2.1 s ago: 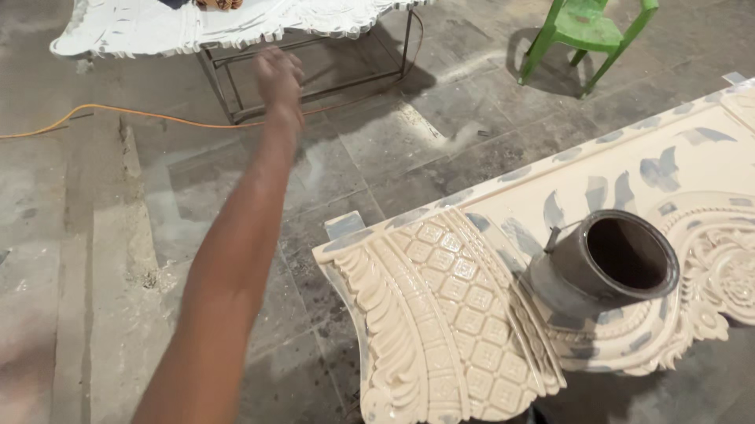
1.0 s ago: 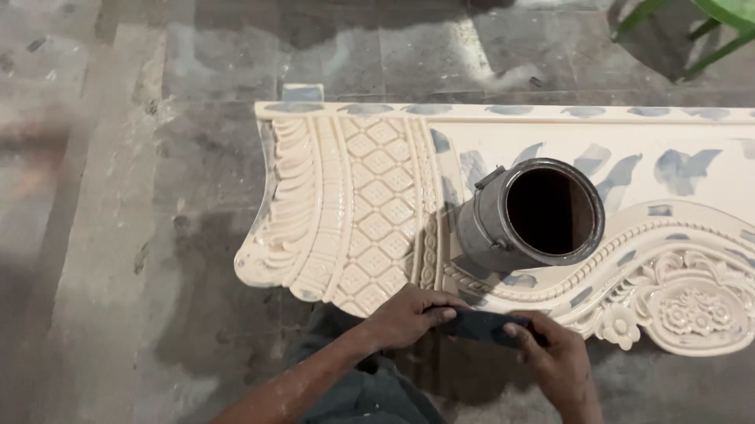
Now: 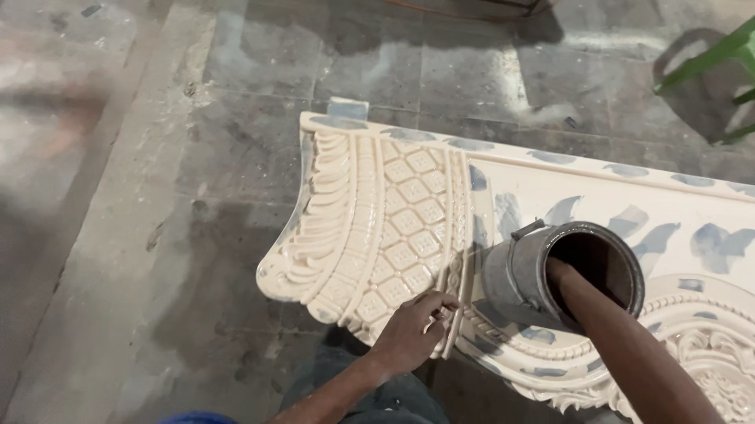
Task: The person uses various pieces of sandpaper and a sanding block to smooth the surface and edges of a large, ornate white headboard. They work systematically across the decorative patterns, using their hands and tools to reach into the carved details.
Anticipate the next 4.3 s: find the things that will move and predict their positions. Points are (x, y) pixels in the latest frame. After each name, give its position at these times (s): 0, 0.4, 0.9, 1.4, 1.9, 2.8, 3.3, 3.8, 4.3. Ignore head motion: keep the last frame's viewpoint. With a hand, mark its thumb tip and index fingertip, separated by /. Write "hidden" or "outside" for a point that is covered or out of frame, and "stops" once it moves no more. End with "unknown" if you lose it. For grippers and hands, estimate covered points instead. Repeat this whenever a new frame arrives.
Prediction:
open metal can: (562, 277) (562, 277) (562, 277) (585, 284) outside outside outside outside outside
black sanding block: (611, 281) (608, 277) (637, 290) (679, 342) outside outside outside outside outside
left hand: (447, 322)/(460, 304) (448, 292)/(464, 273) (519, 296)/(530, 266) (563, 294)/(568, 237) outside outside outside outside outside
right hand: (557, 267)/(542, 242) (624, 288)/(631, 282) (638, 317)/(639, 270) (676, 360)/(698, 321) (739, 419)/(724, 384) outside outside outside outside

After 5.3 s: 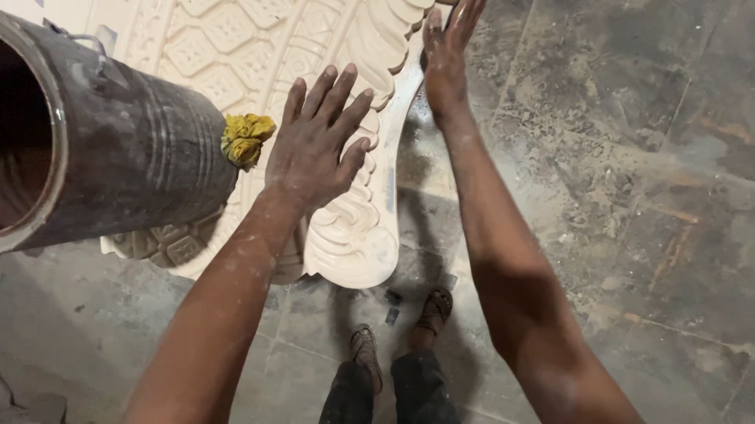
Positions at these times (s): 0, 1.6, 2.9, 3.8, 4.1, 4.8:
black sanding block: (429, 41) (416, 272) (320, 322) (389, 254) (393, 214) (353, 281)
right hand: (431, 22)/outside (398, 293)/(436, 256) (328, 335)/(355, 285) (367, 307)/(394, 247) (374, 269)/(398, 221) (364, 300)/(367, 268)

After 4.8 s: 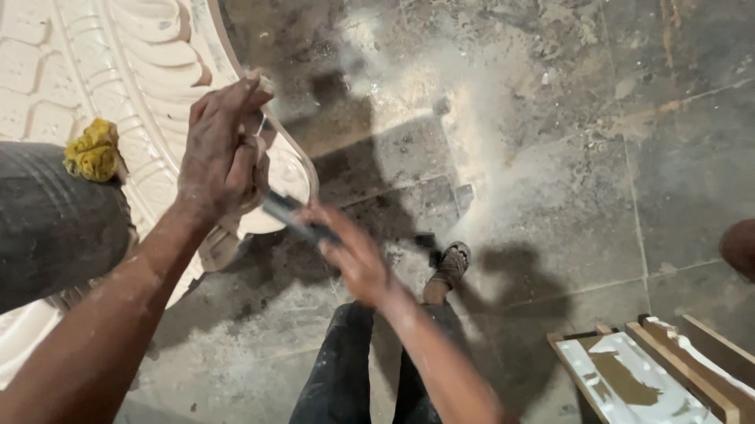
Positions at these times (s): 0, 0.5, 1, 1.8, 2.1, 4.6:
black sanding block: (300, 219) (291, 221) (316, 200) (359, 193) (312, 182) (244, 255)
right hand: (322, 230)/(308, 199) (319, 239)/(300, 209) (317, 225)/(310, 177) (361, 213)/(367, 177) (312, 217)/(313, 172) (254, 283)/(291, 252)

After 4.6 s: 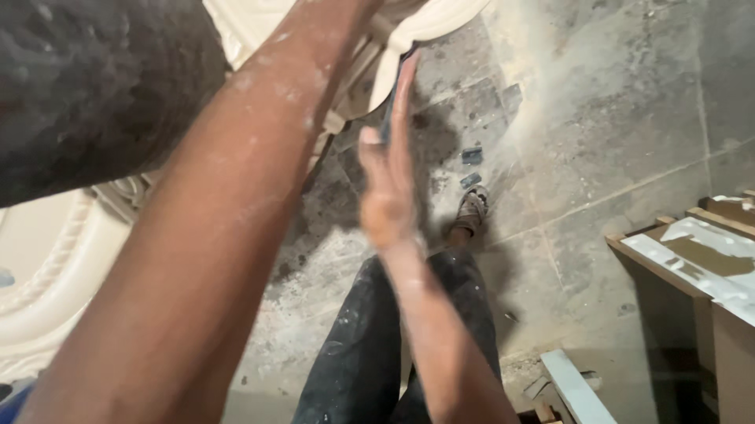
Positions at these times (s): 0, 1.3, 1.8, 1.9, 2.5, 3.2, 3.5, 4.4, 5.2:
black sanding block: (393, 100) (443, 36) (487, 44) (496, 16) (522, 82) outside outside outside outside
right hand: (419, 133)/(460, 85) outside outside outside (543, 9)/(489, 18) outside/(200, 32) outside/(238, 5) (301, 81)/(291, 113) (283, 166)/(248, 206)

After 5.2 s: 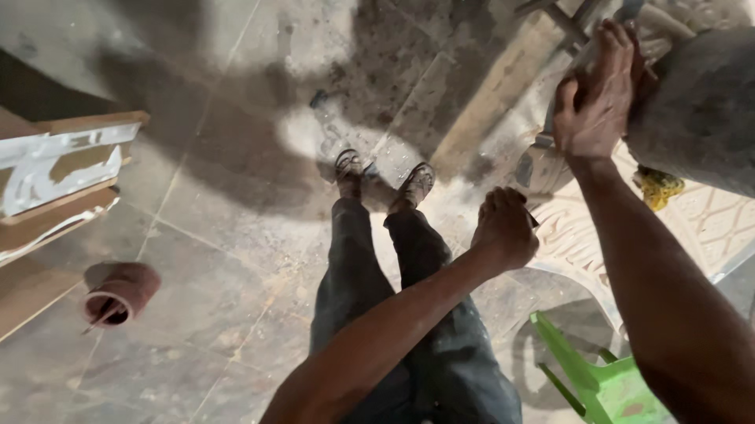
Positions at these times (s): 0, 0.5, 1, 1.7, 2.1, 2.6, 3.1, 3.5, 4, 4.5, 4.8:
black sanding block: (524, 212) (523, 211) (489, 204) (525, 221) (524, 212) (519, 192) (522, 206) (498, 216) (510, 184) (517, 177) (512, 172)
left hand: (530, 228)/(511, 194) (540, 211)/(512, 185) (522, 226)/(551, 199) (520, 240)/(510, 200) (520, 228)/(508, 207) (527, 211)/(524, 199) (520, 228)/(509, 209) (489, 241)/(493, 233) (534, 204)/(522, 188) (523, 191)/(512, 178) (532, 196)/(517, 174)

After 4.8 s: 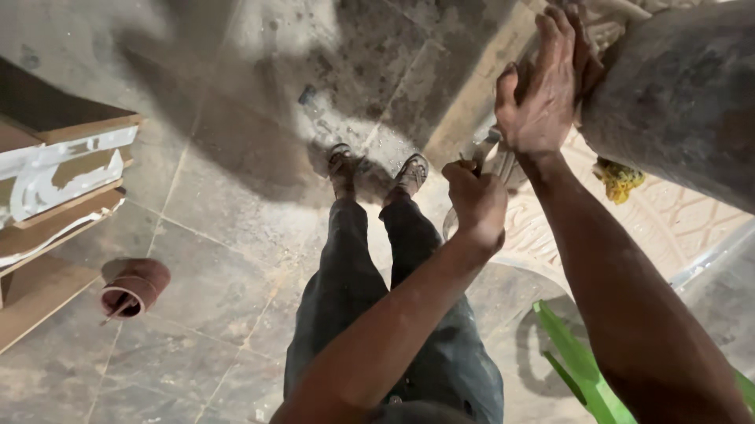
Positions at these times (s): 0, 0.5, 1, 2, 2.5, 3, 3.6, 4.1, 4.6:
black sanding block: (471, 167) (457, 176) (473, 162) (470, 161) (458, 165) (450, 169) (424, 182) (486, 181) (482, 191)
left hand: (490, 191)/(476, 169) (480, 183)/(468, 170) (480, 155)/(481, 167) (473, 161)/(471, 168) (464, 164)/(468, 172) (446, 168)/(448, 168) (432, 191)/(431, 169) (484, 209)/(481, 187) (505, 209)/(489, 186)
right hand: (507, 65)/(541, 17) (509, 70)/(545, 14) (508, 69)/(542, 15) (499, 60)/(541, 6) (493, 63)/(532, 3) (497, 62)/(533, 8) (509, 71)/(546, 12) (543, 64)/(581, 11) (522, 67)/(553, 13)

